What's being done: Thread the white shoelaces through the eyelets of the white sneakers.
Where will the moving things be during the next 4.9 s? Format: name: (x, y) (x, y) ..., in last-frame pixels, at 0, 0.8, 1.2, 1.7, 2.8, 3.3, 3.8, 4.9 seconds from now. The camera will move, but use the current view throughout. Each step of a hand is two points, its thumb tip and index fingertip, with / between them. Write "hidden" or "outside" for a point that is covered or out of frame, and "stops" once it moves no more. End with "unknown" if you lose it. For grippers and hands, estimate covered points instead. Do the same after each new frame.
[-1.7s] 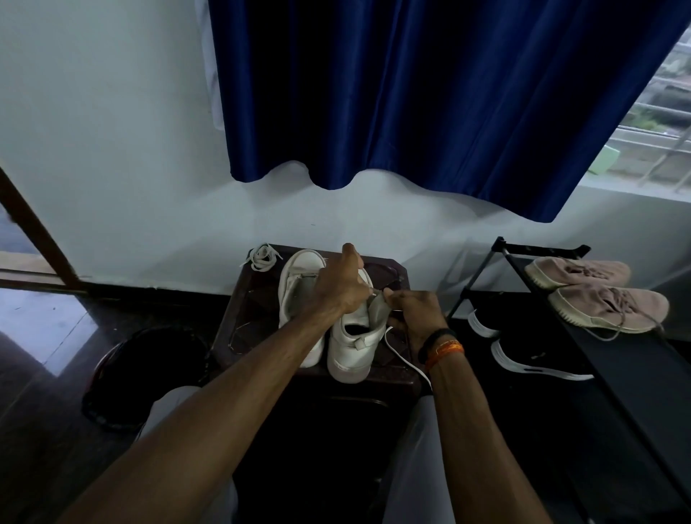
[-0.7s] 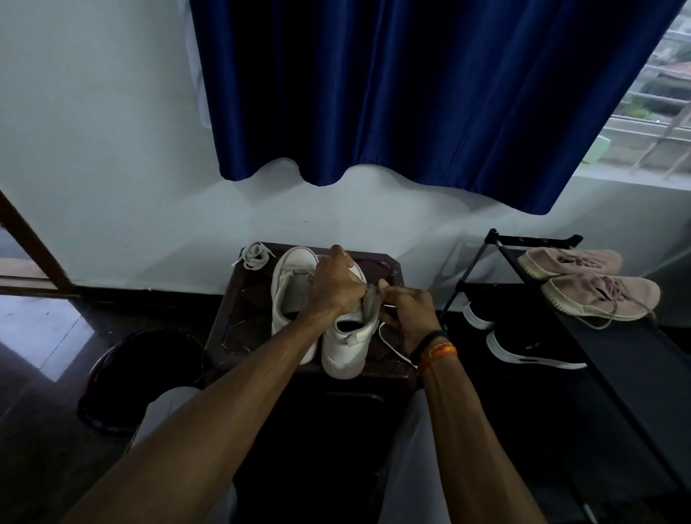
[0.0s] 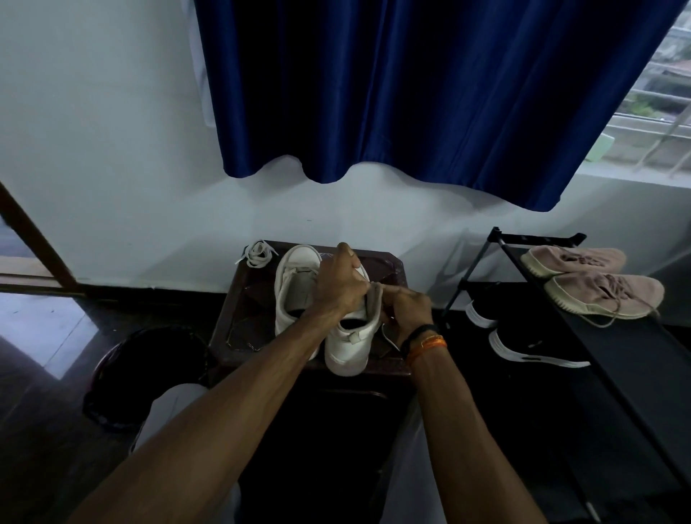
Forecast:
white shoelace: (383, 327) (388, 314) (390, 305) (386, 308) (384, 304) (389, 308) (382, 320) (401, 293)
left hand: (359, 281)/(354, 266) (347, 293)/(338, 268) (336, 291)/(327, 285) (336, 290)/(327, 289) (336, 289)/(328, 291) (337, 290)/(333, 287) stops
right hand: (375, 297)/(371, 294) (389, 281)/(392, 299) (405, 294)/(408, 308) (395, 304)/(386, 296) (402, 318)/(390, 308) (394, 325)/(397, 341) (388, 293)/(371, 287) (460, 303)/(459, 300)

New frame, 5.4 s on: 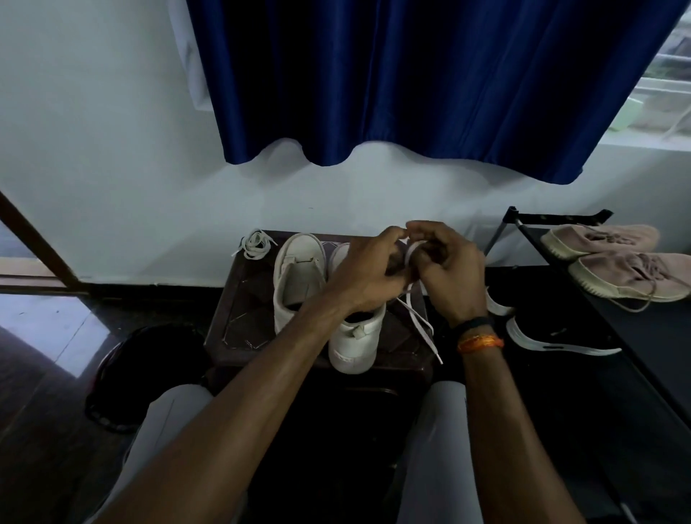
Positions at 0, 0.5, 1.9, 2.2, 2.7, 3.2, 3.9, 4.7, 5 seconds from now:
white sneaker: (357, 322) (357, 322) (357, 322) (357, 322) (345, 313) stops
white shoelace: (411, 294) (420, 313) (378, 278) (351, 265) (349, 275) (424, 301) stops
left hand: (417, 271)/(411, 238) (408, 328)/(409, 332) (359, 246)/(357, 261) (353, 264)/(340, 264) (334, 284)/(328, 283) (320, 279)/(324, 284) (311, 280)/(324, 282) (317, 280)/(326, 283) (326, 276)/(328, 283)
right hand: (423, 255)/(410, 226) (476, 228)/(473, 215) (358, 252)/(355, 233) (356, 266)/(357, 258) (363, 287)/(360, 288) (352, 282)/(344, 279) (346, 281)/(338, 273) (352, 282)/(346, 269) (355, 279)/(346, 257)

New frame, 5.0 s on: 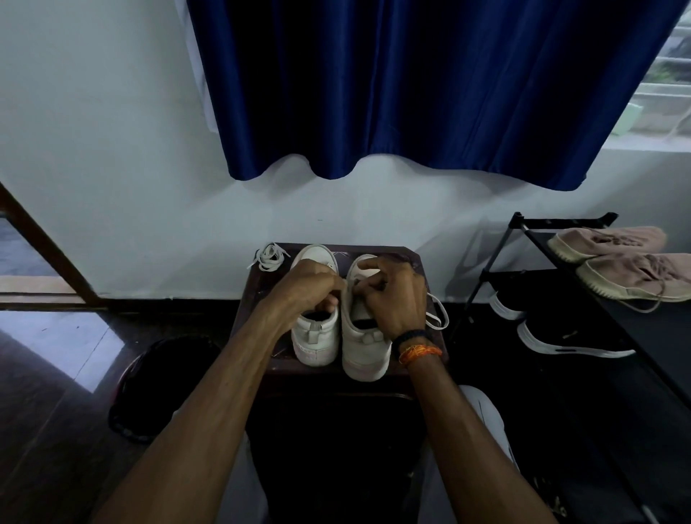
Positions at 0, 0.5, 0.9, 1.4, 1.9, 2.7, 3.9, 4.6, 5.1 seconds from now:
white shoelace: (435, 309) (356, 279) (334, 277) (303, 273) (357, 289) (326, 275) (394, 278) (388, 276) (353, 283)
left hand: (340, 285)/(342, 291) (333, 285)/(345, 285) (284, 254)/(298, 256) (193, 226)/(195, 214) (353, 293)/(354, 283) (292, 270)/(298, 255) (343, 284)/(350, 288) (364, 287)/(353, 289) (338, 265)/(328, 270)
right hand: (367, 287)/(358, 267) (371, 292)/(357, 272) (383, 292)/(373, 272) (385, 292)/(385, 276) (384, 292)/(389, 280) (385, 289)/(392, 289) (410, 266)/(416, 253) (379, 291)/(405, 235) (378, 287)/(429, 248)

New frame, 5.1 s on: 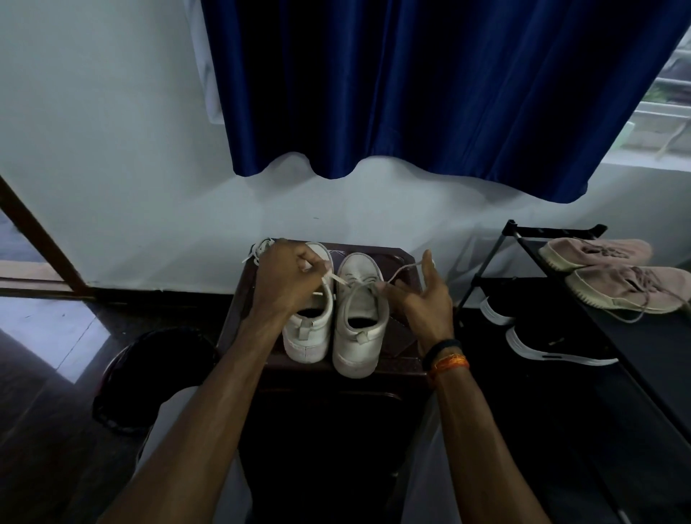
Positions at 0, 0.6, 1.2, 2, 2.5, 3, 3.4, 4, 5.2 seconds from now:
white shoelace: (349, 282) (360, 282) (347, 266) (372, 252) (397, 287) (384, 262) (379, 274) (372, 280) (386, 286)
left hand: (335, 263)/(325, 267) (356, 305)/(322, 283) (351, 226)/(348, 245) (325, 232)/(329, 227) (393, 236)/(398, 233) (365, 241)/(366, 243) (383, 263)/(392, 250) (363, 272)/(367, 274) (372, 288)/(372, 290)
right hand: (373, 287)/(425, 250) (377, 292)/(407, 261) (361, 279)/(367, 278) (423, 273)/(423, 280) (393, 247)/(396, 260) (400, 280)/(400, 284) (393, 272)/(387, 268) (377, 287)/(385, 279) (394, 294)/(386, 293)

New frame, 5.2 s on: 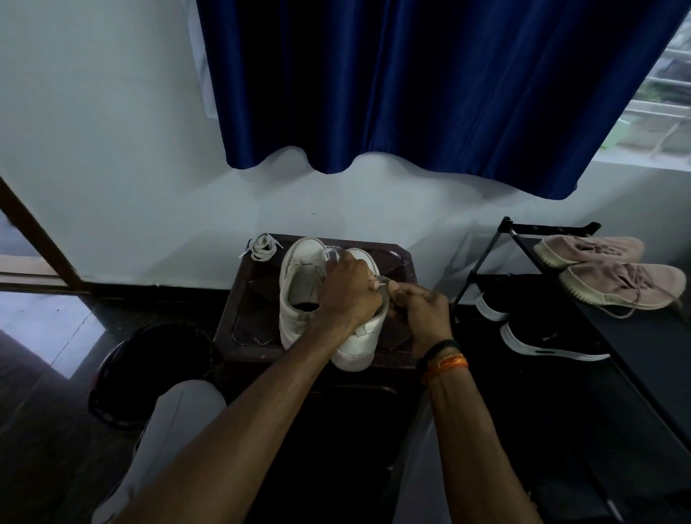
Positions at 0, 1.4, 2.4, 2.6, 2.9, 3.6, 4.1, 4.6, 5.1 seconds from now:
white shoelace: (382, 281) (401, 282) (411, 300) (398, 290) (392, 285) (380, 281) (390, 290) (392, 287) (393, 272)
left hand: (369, 283)/(369, 285) (354, 286)/(369, 273) (345, 281)/(348, 270) (346, 282)/(347, 271) (343, 282)/(345, 269) (343, 285)/(343, 272) (345, 285)/(346, 273) (345, 290)/(348, 275) (361, 275)/(364, 256)
right hand: (391, 288)/(383, 288) (434, 292)/(424, 289) (440, 320)/(432, 317) (413, 300)/(414, 287) (401, 293)/(396, 289) (390, 290)/(385, 278) (393, 303)/(390, 314) (403, 284)/(405, 292) (424, 215)/(414, 214)

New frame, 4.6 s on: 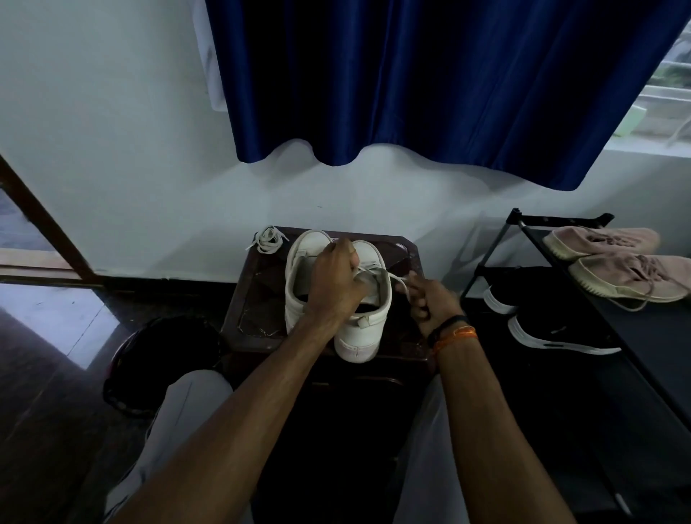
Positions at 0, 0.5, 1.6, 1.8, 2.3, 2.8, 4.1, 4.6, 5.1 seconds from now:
white shoelace: (397, 279) (398, 263) (413, 308) (411, 308) (410, 307) (365, 266) (349, 267) (322, 259) (305, 272)
left hand: (350, 282)/(353, 267) (366, 267)/(369, 247) (388, 289)/(410, 278) (400, 292)/(406, 287) (362, 276)/(347, 269) (352, 277)/(347, 276) (333, 271)/(337, 278) (244, 220)/(252, 209) (299, 231)/(300, 223)
right hand: (408, 275)/(410, 284) (430, 205)/(419, 204) (386, 222)/(394, 262) (398, 227)/(392, 250) (386, 251)/(380, 247) (366, 283)/(361, 286) (356, 279)/(354, 273) (380, 289)/(399, 284) (377, 284)/(398, 282)

